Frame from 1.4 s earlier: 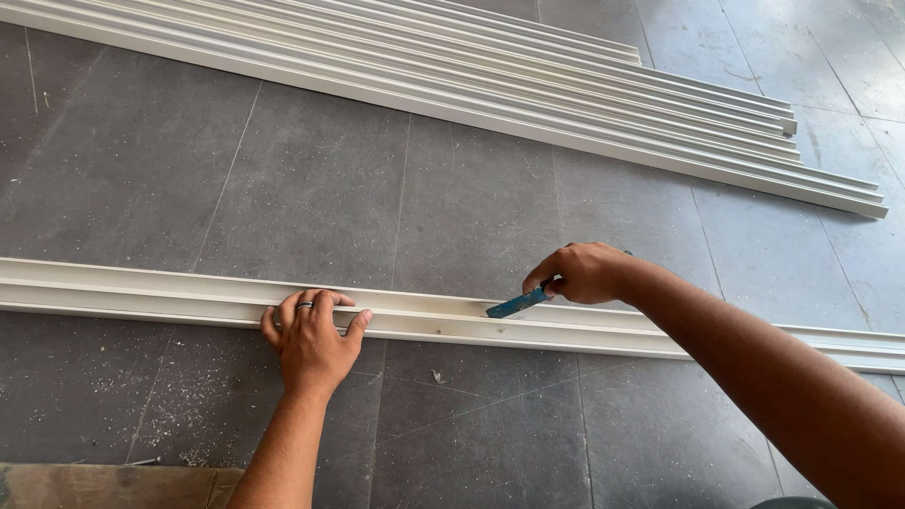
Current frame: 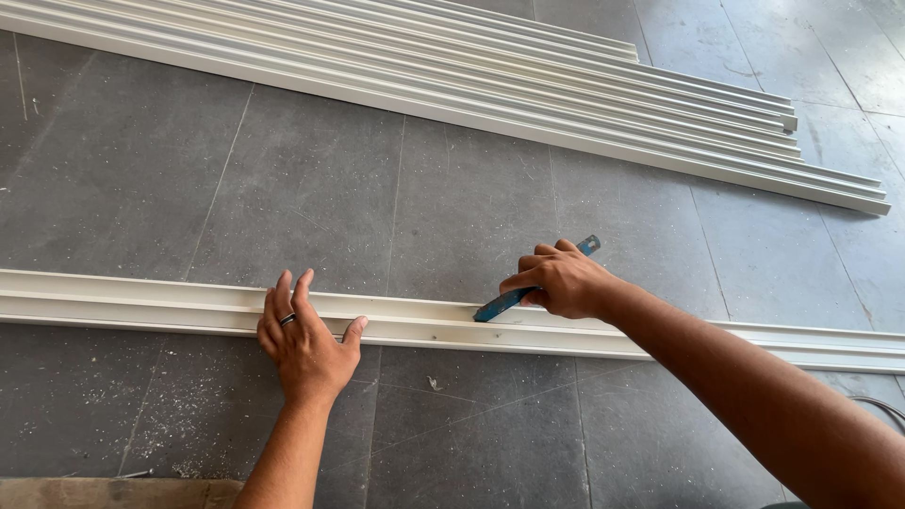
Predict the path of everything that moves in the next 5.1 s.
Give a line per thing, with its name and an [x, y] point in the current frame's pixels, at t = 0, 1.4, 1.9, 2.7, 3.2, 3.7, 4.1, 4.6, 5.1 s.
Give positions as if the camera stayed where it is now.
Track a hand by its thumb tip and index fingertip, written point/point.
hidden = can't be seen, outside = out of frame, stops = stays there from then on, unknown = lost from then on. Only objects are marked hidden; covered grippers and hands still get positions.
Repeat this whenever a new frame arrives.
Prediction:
long white aluminium window profile: [452, 325] [421, 319] [418, 321] [421, 327] [464, 326] [483, 313] [479, 312] [479, 306] [501, 325]
blue flat steel blade: [537, 280] [459, 273] [481, 274] [324, 291] [416, 290] [477, 260] [451, 254] [305, 244] [448, 273]
left hand: [364, 322]/[304, 275] [341, 318]/[263, 281] [333, 333]/[248, 288] [290, 329]/[179, 317] [342, 326]/[269, 326] [315, 317]/[222, 306] [322, 315]/[227, 305] [329, 321]/[259, 301] [348, 330]/[295, 320]
right hand: [520, 306]/[505, 295] [436, 294]/[419, 279] [461, 299]/[445, 287] [295, 304]/[285, 283] [385, 289]/[387, 287] [434, 287]/[436, 281] [411, 284]/[411, 281] [268, 235]/[272, 225] [409, 290]/[409, 287]

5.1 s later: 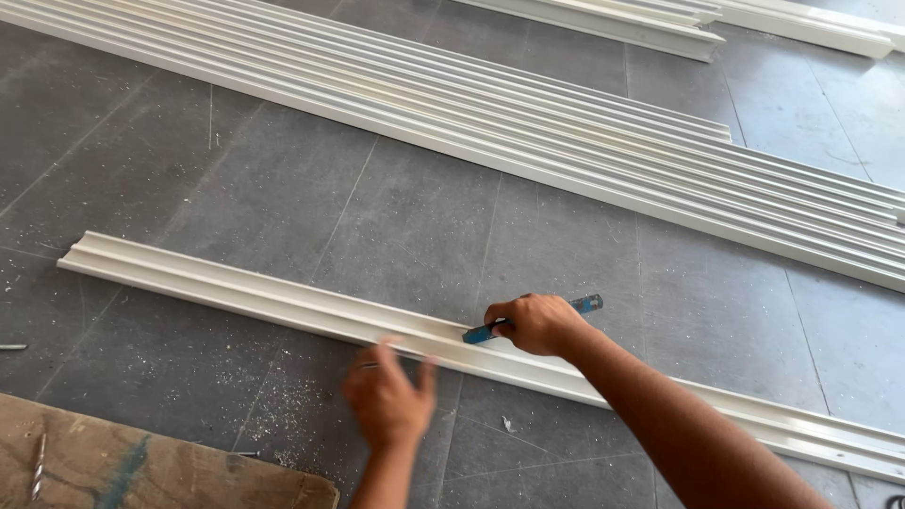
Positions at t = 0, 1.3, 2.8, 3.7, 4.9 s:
long white aluminium window profile: [580, 379] [544, 373] [505, 347] [517, 354] [585, 382]
blue flat steel blade: [533, 320] [332, 297] [300, 259] [330, 268] outside
left hand: [434, 358]/[388, 341] [392, 354]/[327, 324] [394, 335]/[316, 319] [388, 345]/[320, 320] [494, 387]/[486, 349]
right hand: [495, 329]/[494, 327] [307, 280]/[308, 273] [275, 276]/[273, 271] [312, 265]/[321, 262] [500, 374]/[505, 354]

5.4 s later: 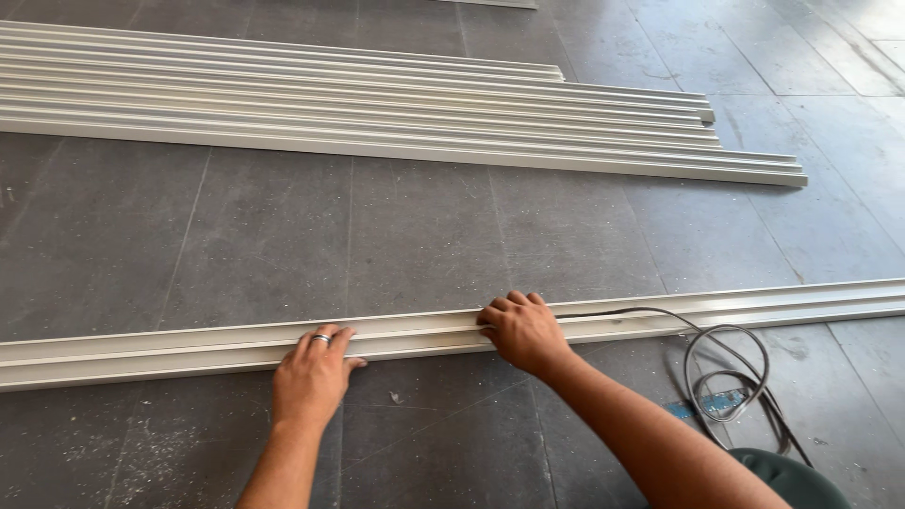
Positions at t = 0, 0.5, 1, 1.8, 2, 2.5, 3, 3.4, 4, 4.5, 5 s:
long white aluminium window profile: [452, 332] [457, 332] [469, 329] [428, 333] [429, 335] [424, 332] [427, 332] [426, 334] [359, 336] [317, 334] [381, 323]
long grey weatherstrip: [728, 370] [636, 409] [674, 392] outside outside outside [895, 405] [896, 403] outside outside outside
left hand: [363, 363]/[345, 328] [189, 366]/[181, 333] [440, 357]/[426, 321] [414, 355]/[412, 322] [405, 356]/[402, 325] [404, 355]/[401, 324] [403, 353]/[400, 325] [404, 352]/[400, 325] [333, 365]/[318, 320] [410, 350]/[408, 325] [381, 346]/[380, 317]
right hand: [478, 330]/[484, 321] [551, 335]/[560, 323] [696, 329]/[673, 322] [445, 340]/[443, 323] [447, 332]/[446, 326] [443, 338]/[441, 321] [462, 335]/[467, 325] [563, 333]/[567, 324] [502, 341]/[506, 334] [549, 337]/[556, 326] [672, 330]/[680, 322]

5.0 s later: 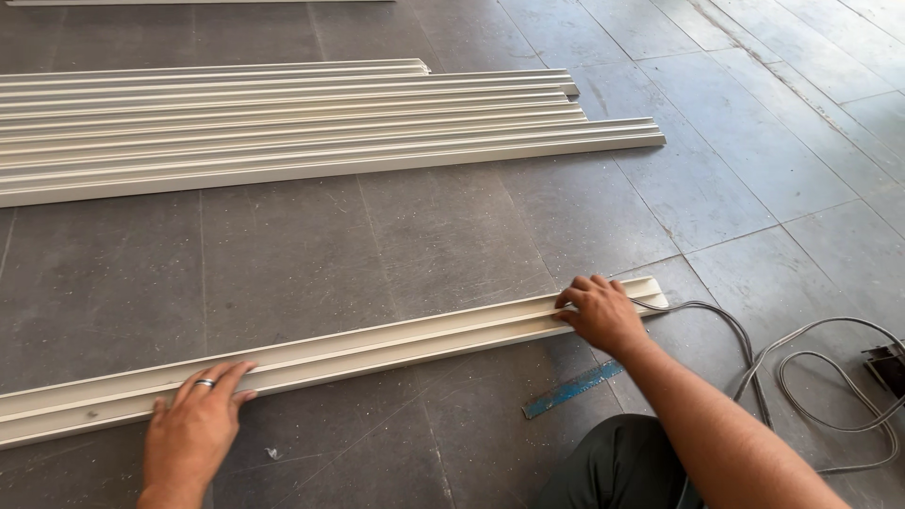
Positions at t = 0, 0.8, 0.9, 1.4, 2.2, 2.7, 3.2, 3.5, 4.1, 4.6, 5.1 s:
long white aluminium window profile: [226, 378] [223, 390] [217, 389] [109, 391] [109, 391] [109, 391] [268, 389] [277, 390] [277, 399] [286, 390] [235, 389]
blue flat steel blade: [574, 387] [574, 387] [574, 387] [564, 378] [473, 383] [564, 394] [547, 426] [557, 339] [547, 340] [530, 354] [617, 361]
long grey weatherstrip: [764, 361] [760, 362] [760, 362] [760, 362] [760, 362] [760, 362] [774, 364] [762, 358] [766, 361] [761, 355] [710, 351]
left hand: [246, 398]/[244, 364] [129, 412]/[120, 387] [159, 404]/[150, 378] [338, 479]/[331, 430] [445, 437]/[447, 427] [507, 432]/[502, 430] [553, 336]/[541, 331] [552, 336]/[547, 334] [555, 353]/[551, 348] [547, 342]/[543, 337] [445, 390]/[422, 313]
right hand: [553, 317]/[562, 307] [574, 295]/[576, 281] [551, 315]/[550, 304] [535, 385]/[532, 374] [493, 326]/[504, 312] [564, 412]/[552, 406] [549, 436]/[550, 428] [555, 358]/[552, 351] [552, 362]/[547, 348] [537, 374]/[534, 357] [541, 372]/[568, 332]

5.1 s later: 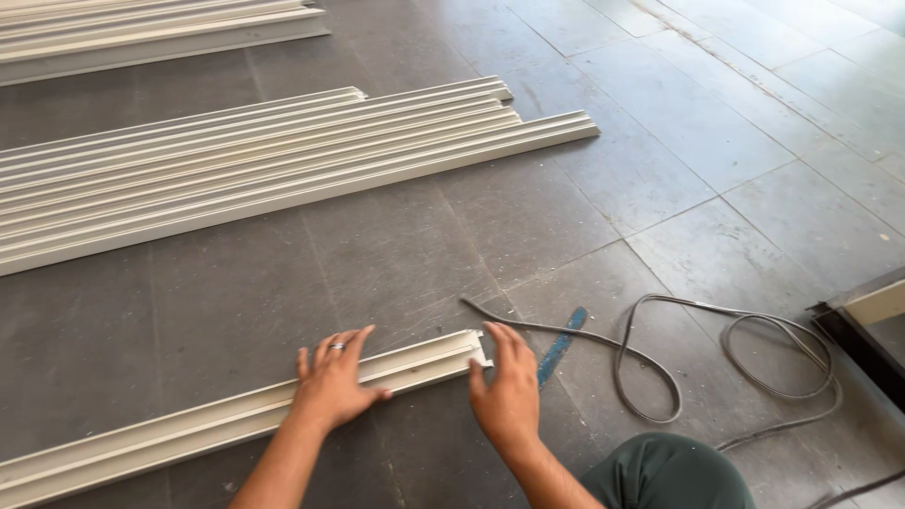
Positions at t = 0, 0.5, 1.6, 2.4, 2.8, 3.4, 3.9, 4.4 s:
long white aluminium window profile: [212, 421] [48, 473] [46, 30] [386, 286] [319, 305] [294, 325] [254, 361] [225, 365]
left hand: [390, 396]/[365, 327] [98, 445]/[120, 435] [26, 1]/outside [228, 362]/[204, 316] [248, 352]/[214, 306] [221, 374]/[204, 322] [136, 400]/[131, 377] [147, 413]/[137, 382]
right hand: [472, 367]/[494, 326] [421, 401]/[417, 343] [300, 280]/[316, 261] [532, 224]/[503, 227] [448, 259]/[432, 264] [432, 291]/[439, 298] [455, 306]/[450, 319] [478, 299]/[469, 316]

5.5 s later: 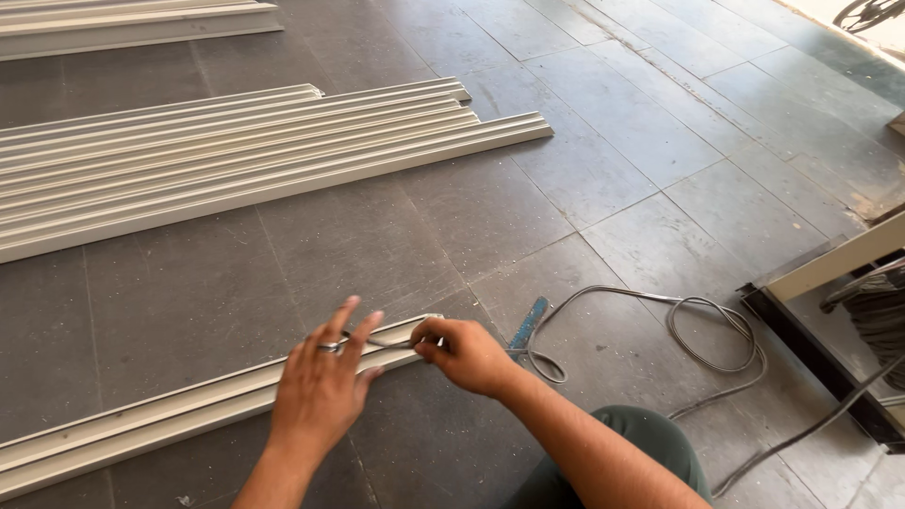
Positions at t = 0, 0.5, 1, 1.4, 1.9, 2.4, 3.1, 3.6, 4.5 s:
long white aluminium window profile: [191, 410] [191, 410] [191, 410] [187, 383] [214, 373] [219, 372] [202, 380] [121, 427] [71, 428]
long grey weatherstrip: [665, 304] [679, 335] [673, 324] [660, 303] [666, 291] [667, 287] [664, 290] [655, 298] [629, 290]
left hand: [367, 374]/[361, 320] [195, 403]/[189, 386] [418, 360]/[415, 364] [431, 352]/[428, 338] [434, 345]/[432, 343] [422, 343]/[425, 342] [397, 355]/[400, 348] [235, 419]/[244, 401] [246, 393]/[229, 385]
right hand: [423, 346]/[420, 340] [538, 318]/[536, 300] [435, 348]/[428, 333] [448, 345]/[441, 338] [459, 344]/[453, 338] [456, 344]/[453, 342] [438, 351]/[440, 341] [493, 324]/[489, 314] [415, 349]/[422, 341]

